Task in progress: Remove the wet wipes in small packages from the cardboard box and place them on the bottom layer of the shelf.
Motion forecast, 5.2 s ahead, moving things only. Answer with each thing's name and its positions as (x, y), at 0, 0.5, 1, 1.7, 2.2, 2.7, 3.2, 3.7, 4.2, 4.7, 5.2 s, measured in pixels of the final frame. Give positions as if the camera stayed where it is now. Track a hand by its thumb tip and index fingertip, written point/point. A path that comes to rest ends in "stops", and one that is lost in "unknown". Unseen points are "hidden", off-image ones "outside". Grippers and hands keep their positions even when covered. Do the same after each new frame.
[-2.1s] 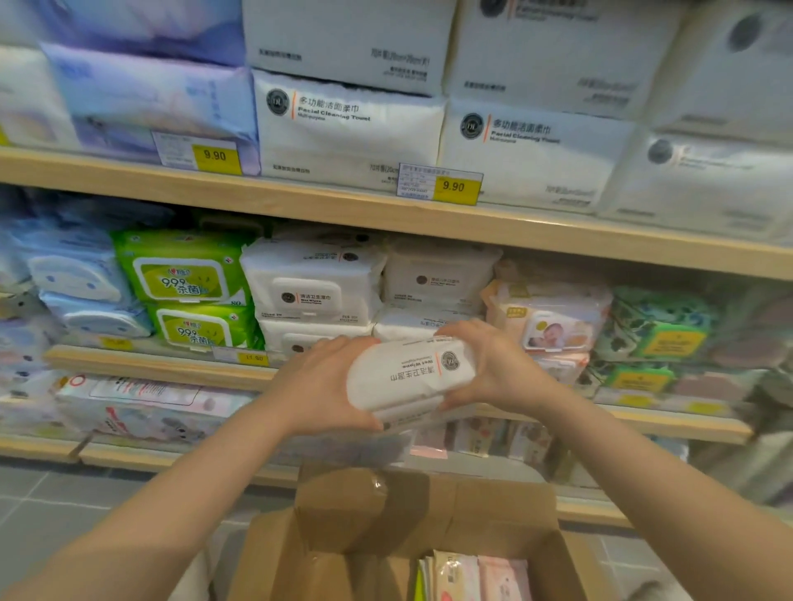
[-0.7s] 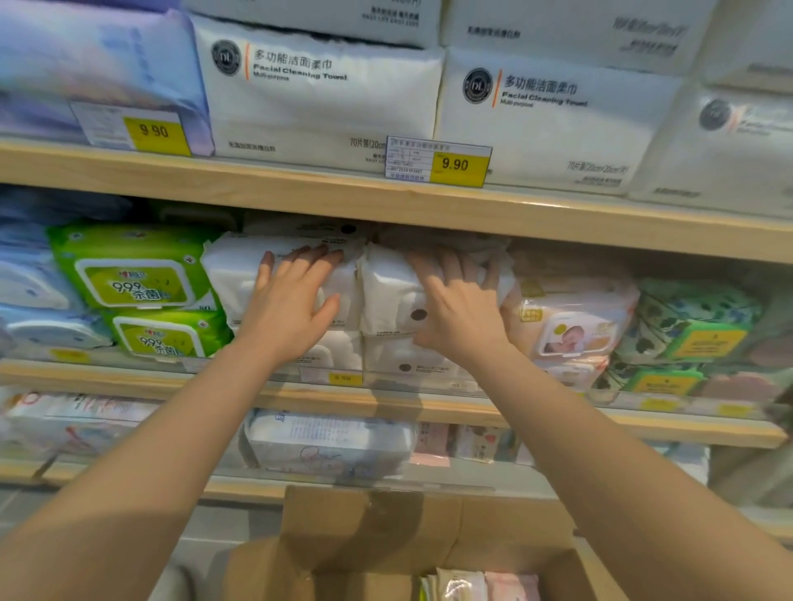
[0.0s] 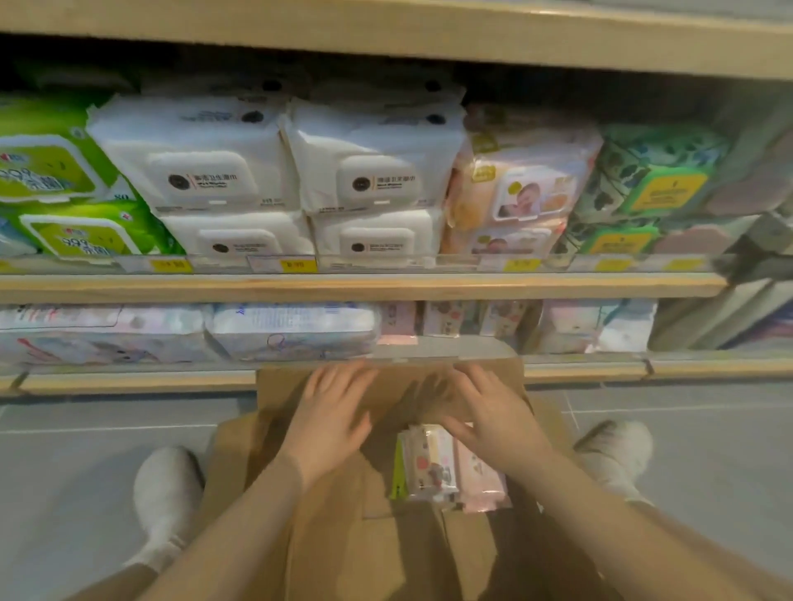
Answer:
small beige cartoon wipes packet: (431, 461) (431, 461) (439, 445) (534, 415) (528, 417) (540, 394) (455, 326) (448, 321) stops
small beige cartoon wipes packet: (408, 463) (408, 463) (408, 463) (408, 463) (425, 462) (427, 406) (405, 388) (406, 385) (424, 382) (499, 332) (517, 322)
left hand: (368, 415)/(375, 373) (353, 446)/(363, 387) (358, 430)/(364, 387) (437, 495)/(431, 426) (434, 469)/(413, 436) (419, 412)/(416, 402) (395, 383)/(392, 372) (395, 382)/(395, 370) (417, 374)/(416, 366) (485, 329)/(485, 320) (504, 318)/(499, 311)
right hand: (436, 413)/(444, 372) (435, 465)/(451, 443) (441, 453)/(449, 445) (530, 427)/(541, 421) (527, 429)/(543, 430) (549, 402)/(542, 389) (469, 332)/(464, 328) (460, 324)/(459, 325) (525, 420)/(513, 387) (527, 415)/(513, 384) (525, 413)/(515, 383)

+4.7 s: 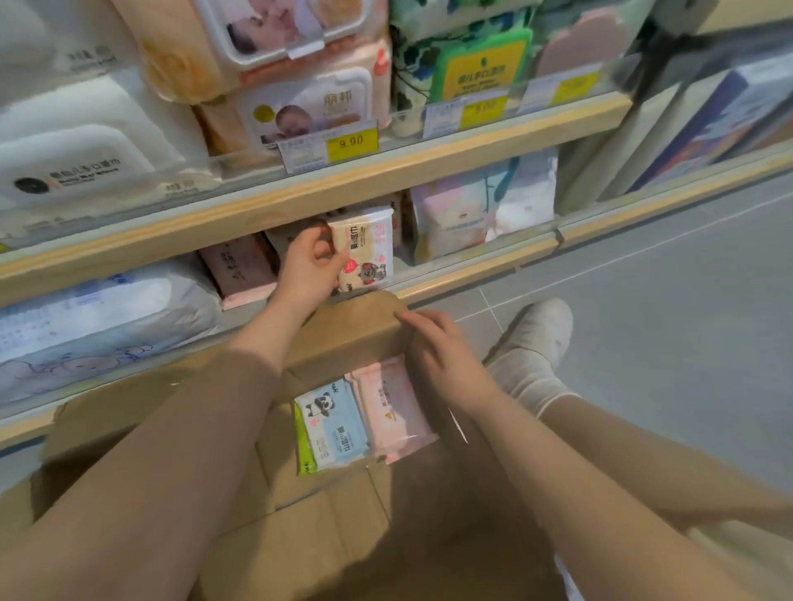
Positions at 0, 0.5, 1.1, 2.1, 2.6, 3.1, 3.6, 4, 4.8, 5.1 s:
small beige cartoon wipes packet: (363, 250) (391, 228) (381, 246) (382, 234) (387, 228) stops
small blue panda wipes packet: (333, 425) (333, 425) (333, 425) (333, 425) (333, 425) (333, 425) (310, 430) (217, 480) (196, 434) (216, 372)
small green dinosaur wipes packet: (304, 441) (304, 441) (304, 441) (304, 441) (304, 441) (304, 441) (308, 437) (311, 433) (308, 409) (313, 291)
left hand: (346, 252)/(342, 239) (375, 227)/(367, 219) (330, 381)/(323, 307) (323, 359)/(329, 309) (324, 362)/(324, 306) (300, 490)/(292, 451) (308, 445)/(303, 433) (211, 487)/(212, 474) (186, 438)/(191, 425) (202, 367)/(207, 355)
right hand: (423, 344)/(400, 311) (422, 341)/(401, 310) (410, 281)/(396, 270) (388, 254)/(381, 232) (375, 272)/(368, 240) (357, 443)/(349, 416) (338, 437)/(330, 423) (314, 450)/(324, 422) (335, 409)/(343, 409) (339, 295)/(337, 278)

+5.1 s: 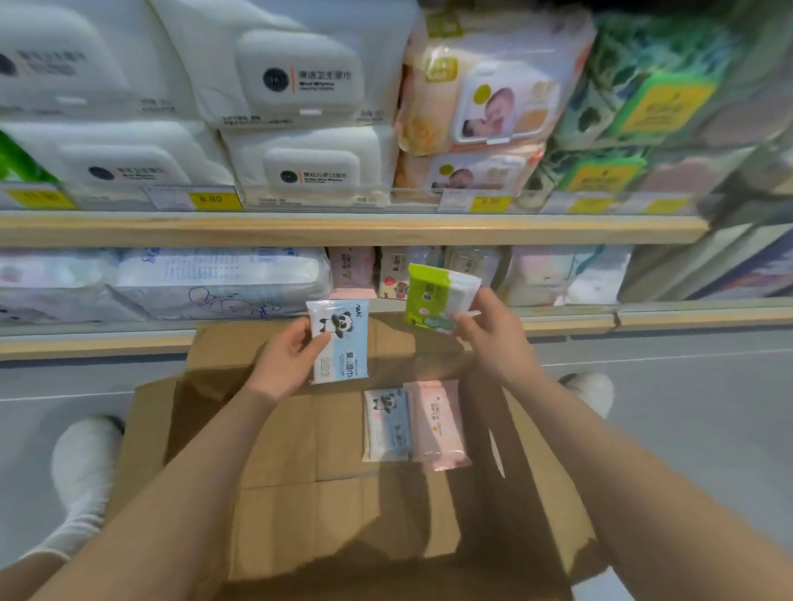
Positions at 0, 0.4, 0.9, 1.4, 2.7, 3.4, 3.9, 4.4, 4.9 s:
small blue panda wipes packet: (339, 340) (335, 341) (350, 335) (464, 271) (473, 284) stops
small green dinosaur wipes packet: (441, 299) (404, 279) (406, 272) stops
small pink wipes packet: (437, 423) (437, 423) (437, 423) (437, 423) (437, 423) (437, 423) (388, 433) (348, 436) (329, 392)
small pink wipes packet: hidden hidden hidden hidden hidden hidden (431, 412) (426, 416) (438, 370)
left hand: (327, 333)/(333, 325) (322, 336)/(327, 332) (336, 333)/(343, 324) (452, 277)/(457, 264) (389, 405)/(397, 392) (406, 439)/(405, 427) (385, 440)/(380, 423) (339, 447)/(338, 429) (315, 407)/(313, 381)
right hand: (452, 308)/(452, 296) (425, 285)/(425, 286) (434, 283)/(440, 277) (493, 390)/(495, 345) (470, 407)/(465, 376) (440, 434)/(445, 406) (428, 427)/(431, 414) (425, 426)/(438, 418) (444, 377)/(444, 367)

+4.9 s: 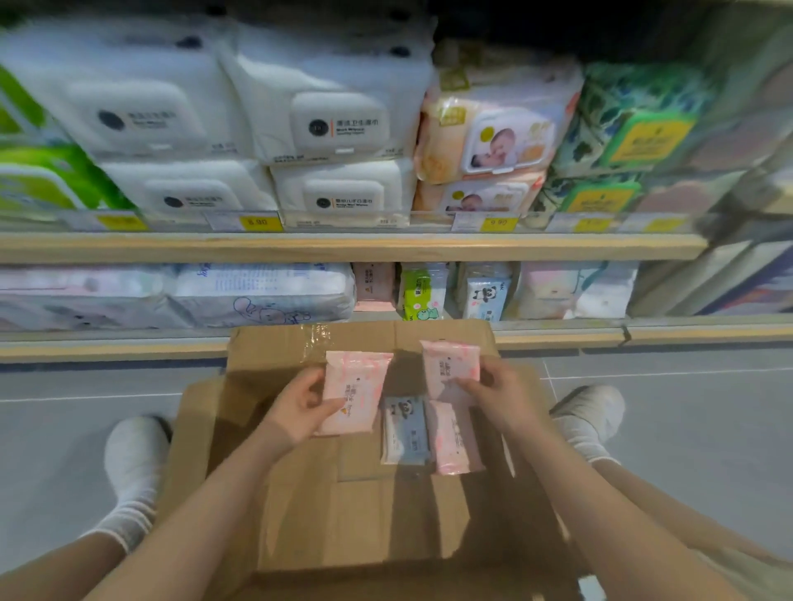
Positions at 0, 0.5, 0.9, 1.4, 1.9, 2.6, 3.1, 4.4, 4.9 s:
small pink wipes packet: (353, 392) (316, 364) (316, 364) (330, 356) (376, 294) (379, 295) (377, 286) stops
small pink wipes packet: (451, 372) (386, 296) (371, 288) (367, 292) hidden hidden hidden hidden hidden
small pink wipes packet: (454, 437) (454, 437) (454, 437) (454, 437) (454, 437) (454, 437) (454, 437) (414, 418) (363, 437)
small pink wipes packet: hidden hidden hidden hidden hidden hidden hidden (468, 409) (445, 418)
left hand: (341, 405)/(339, 381) (309, 374)/(308, 346) (309, 372)/(310, 346) (323, 365)/(321, 339) (318, 368)/(320, 351) (318, 361)/(321, 345) (322, 366)/(319, 348) (411, 429)/(401, 423) (355, 448)/(348, 440)
right hand: (457, 379)/(458, 371) (400, 297)/(400, 296) (391, 290)/(398, 283) (345, 364)/(344, 348) (394, 294)/(389, 287) (402, 297)/(398, 306) (420, 313)/(429, 298) (488, 393)/(488, 356) (458, 435)/(461, 420)

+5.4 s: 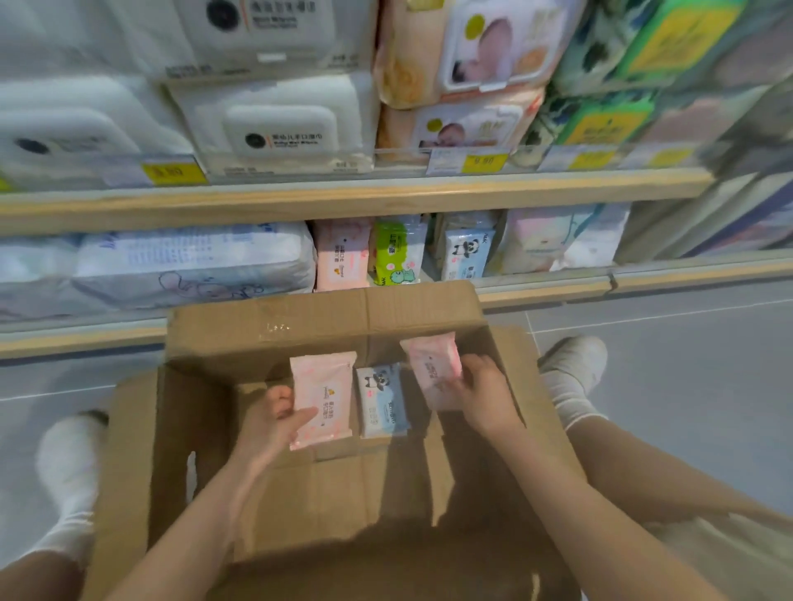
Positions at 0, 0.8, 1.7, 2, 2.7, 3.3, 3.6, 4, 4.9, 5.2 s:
small pink wipes packet: (322, 398) (251, 324) (254, 323) (287, 320) (360, 257) (348, 261) (344, 261) (351, 255) stops
small pink wipes packet: (435, 369) (343, 259) (339, 262) (343, 232) stops
small blue panda wipes packet: (383, 399) (383, 399) (383, 399) (383, 399) (383, 399) (383, 399) (383, 399) (383, 399) (399, 396) (439, 398)
left hand: (315, 413)/(301, 402) (244, 336)/(239, 312) (247, 335)/(245, 310) (278, 334)/(276, 311) (301, 367)/(292, 313) (301, 372)/(293, 315) (302, 371)/(292, 317) (341, 391)/(345, 374) (347, 417)/(347, 404) (386, 396)/(365, 381)
right hand: (446, 374)/(449, 369) (369, 258)/(371, 261) (360, 263)/(367, 265) (299, 341)/(302, 321) (368, 264)/(371, 251) (361, 267)/(367, 282) (350, 268)/(367, 275) (409, 329)/(409, 327) (411, 404)/(420, 398) (445, 411)/(442, 394)

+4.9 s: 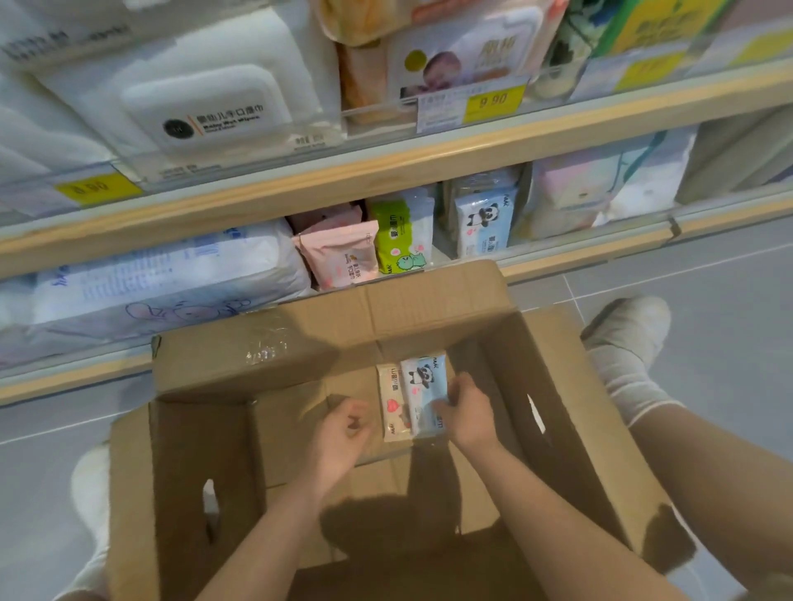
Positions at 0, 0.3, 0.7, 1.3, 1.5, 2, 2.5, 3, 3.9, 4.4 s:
small blue panda wipes packet: (426, 394) (472, 393) (465, 389) (565, 233) (564, 210) (481, 226) (491, 215) stops
small beige cartoon wipes packet: (394, 401) (411, 397) (403, 398) (411, 237) (411, 237) (410, 240) (435, 241) (408, 240) stops
left hand: (370, 425)/(369, 410) (411, 396)/(387, 381) (400, 410)/(392, 392) (411, 247)/(403, 228) (410, 247)/(407, 229) (405, 253)/(402, 239) (432, 256)/(428, 231) (351, 322)/(350, 311) (352, 219)/(351, 167) outside
right hand: (440, 403)/(449, 397) (479, 410)/(474, 389) (474, 404)/(470, 385) (584, 255)/(575, 224) (580, 226)/(571, 200) (506, 228)/(503, 234) (462, 254)/(459, 226) (429, 232)/(431, 243) (469, 161)/(482, 106) outside

